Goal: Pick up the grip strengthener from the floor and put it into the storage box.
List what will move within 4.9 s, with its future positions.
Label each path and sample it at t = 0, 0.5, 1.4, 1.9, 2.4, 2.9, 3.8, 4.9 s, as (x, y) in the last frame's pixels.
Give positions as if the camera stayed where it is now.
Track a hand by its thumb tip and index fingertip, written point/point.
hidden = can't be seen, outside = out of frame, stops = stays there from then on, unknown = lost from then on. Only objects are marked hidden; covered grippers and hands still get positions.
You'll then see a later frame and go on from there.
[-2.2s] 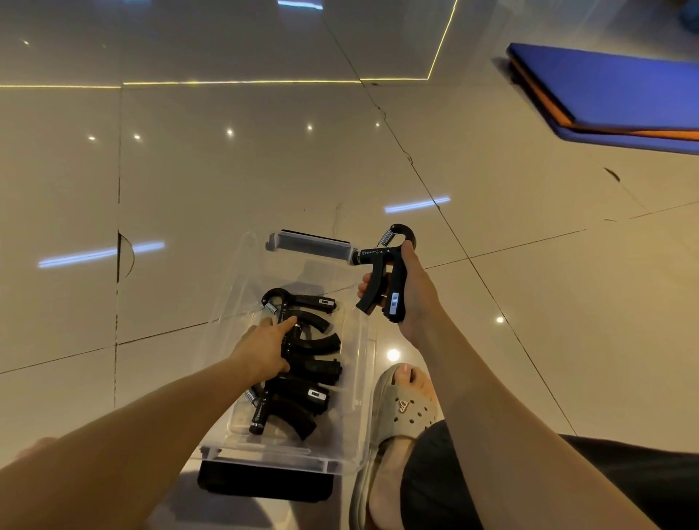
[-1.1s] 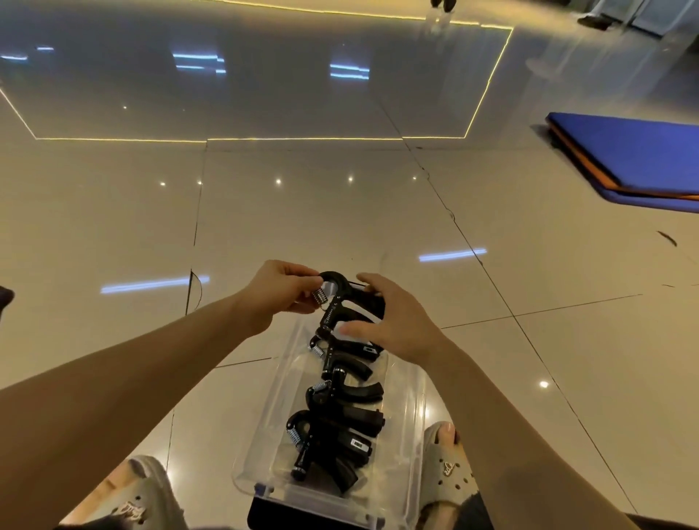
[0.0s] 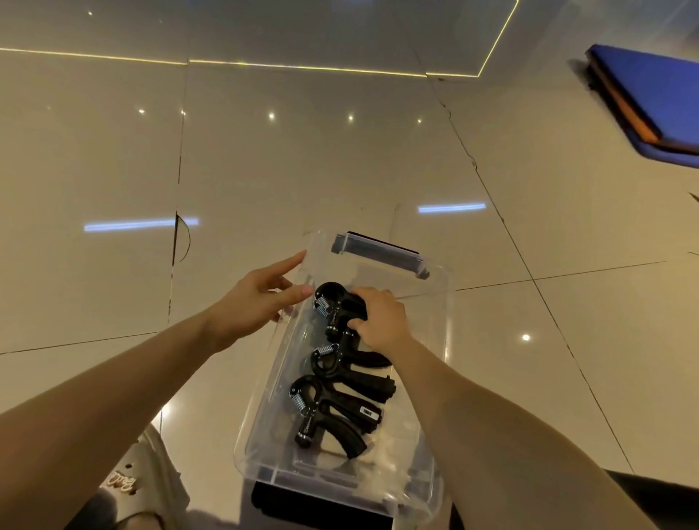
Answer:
left hand: (311, 286)/(308, 249) (309, 286)/(306, 249) (288, 279)/(287, 256) outside unknown
right hand: (349, 321)/(347, 288) (361, 329)/(372, 301) (370, 300)/(390, 275) outside unknown

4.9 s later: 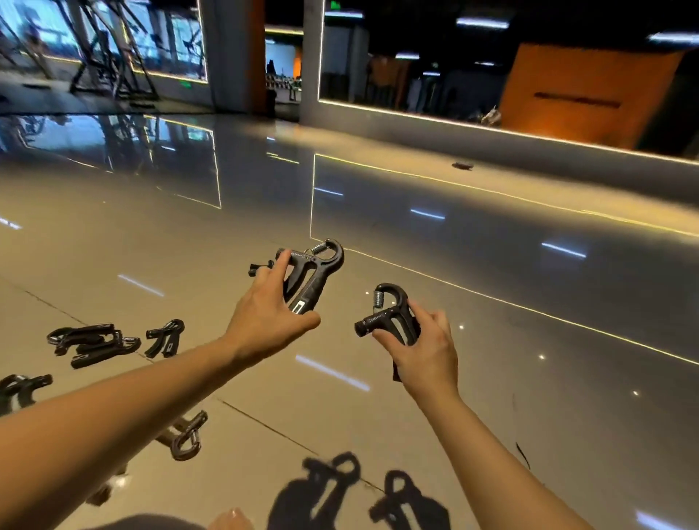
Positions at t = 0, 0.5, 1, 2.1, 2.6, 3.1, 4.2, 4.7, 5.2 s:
black grip strengthener: (391, 322) hidden hidden outside outside outside outside stops
black grip strengthener: (304, 275) outside hidden outside outside outside outside outside outside
left hand: (318, 315)/(290, 249) (591, 368)/(491, 167) unknown
right hand: (375, 327)/(404, 299) outside unknown

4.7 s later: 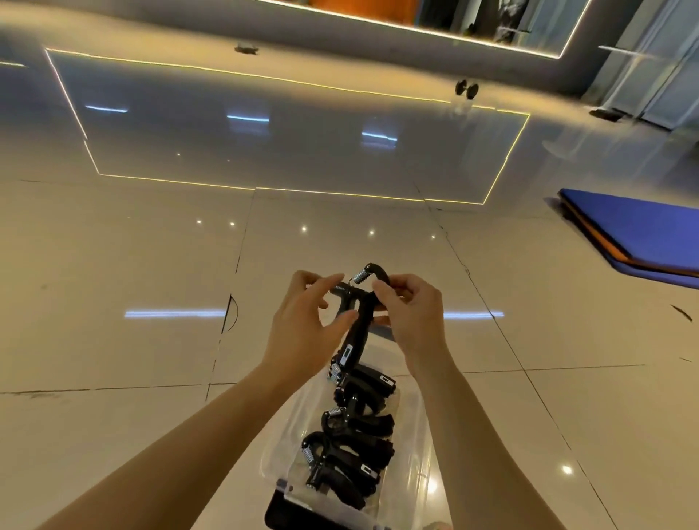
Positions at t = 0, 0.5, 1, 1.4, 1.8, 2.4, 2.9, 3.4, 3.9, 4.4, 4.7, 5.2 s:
black grip strengthener: (356, 311) (326, 307) (344, 347) (360, 387) (346, 412) (342, 413) hidden hidden hidden hidden hidden hidden
left hand: (355, 309)/(343, 274) (322, 293)/(318, 296) (313, 332)/(324, 330) (318, 361)/(317, 339) (312, 375)/(309, 348) (307, 382)/(307, 353) (146, 319)/(155, 298) outside outside outside outside outside
right hand: (377, 284)/(379, 281) (315, 325)/(327, 309) (334, 373)/(355, 307) (351, 411)/(372, 363) (344, 433)/(360, 381) (345, 430)/(364, 382) (237, 321)/(246, 301) outside outside outside outside outside

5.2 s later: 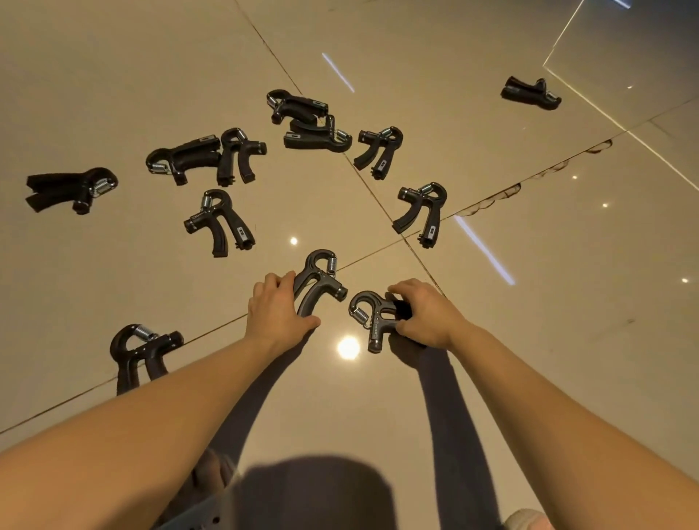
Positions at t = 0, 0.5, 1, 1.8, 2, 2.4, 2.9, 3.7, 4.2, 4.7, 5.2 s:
black grip strengthener: (379, 317) (422, 322) outside hidden hidden hidden hidden hidden hidden hidden hidden
black grip strengthener: (318, 282) (338, 287) outside hidden hidden hidden hidden hidden hidden hidden hidden
left hand: (321, 318)/(294, 275) (341, 315)/(326, 281) outside unknown
right hand: (395, 324)/(389, 291) (429, 341)/(444, 315) outside unknown

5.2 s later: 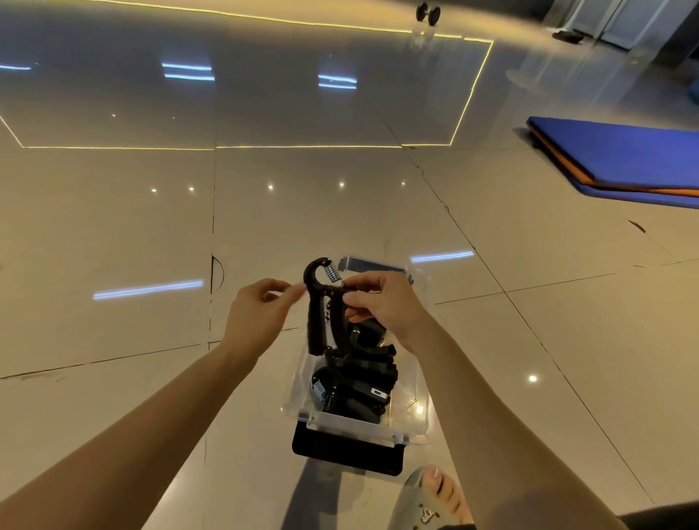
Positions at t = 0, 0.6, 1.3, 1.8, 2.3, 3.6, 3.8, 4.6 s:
clear plastic storage box: (358, 366) (358, 366) (358, 366) (358, 366) (358, 366) (2, 364) outside outside
black grip strengthener: (327, 303) (298, 301) (326, 337) (337, 379) (342, 391) outside outside hidden
left hand: (302, 280)/(294, 288) (276, 278)/(275, 282) (307, 319)/(317, 312) (303, 334)/(308, 338) (302, 338)/(305, 345) outside outside unknown
right hand: (347, 299)/(342, 285) (289, 320)/(294, 294) (309, 376)/(323, 308) (317, 409)/(335, 361) (335, 379)/(343, 346) (31, 342)/(51, 335) outside unknown

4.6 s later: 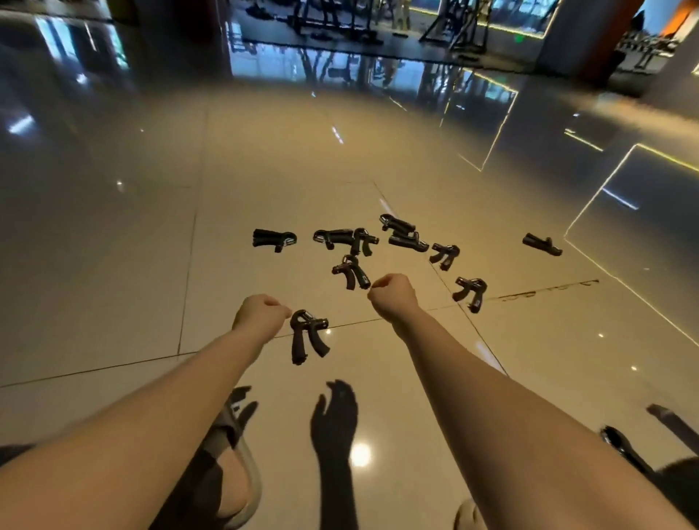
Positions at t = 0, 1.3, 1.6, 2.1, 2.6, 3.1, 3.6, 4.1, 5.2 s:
black grip strengthener: (351, 272) (349, 267) (365, 263) (468, 162) (504, 98) (648, 89) outside outside (585, 490)
black grip strengthener: (308, 334) (299, 303) (315, 277) (407, 161) (432, 99) (583, 95) outside outside (645, 401)
left hand: (288, 309)/(285, 306) (306, 304)/(287, 296) (322, 278)/(306, 266) (417, 168)/(402, 150) (443, 105)/(424, 84) (590, 112)/(581, 80) outside outside (652, 408)/(661, 392)
right hand: (374, 295)/(371, 289) (349, 284)/(359, 264) (364, 271)/(378, 260) (456, 168)/(476, 163) (485, 91)/(509, 87) (609, 89)/(684, 75) outside outside (570, 495)/(610, 475)

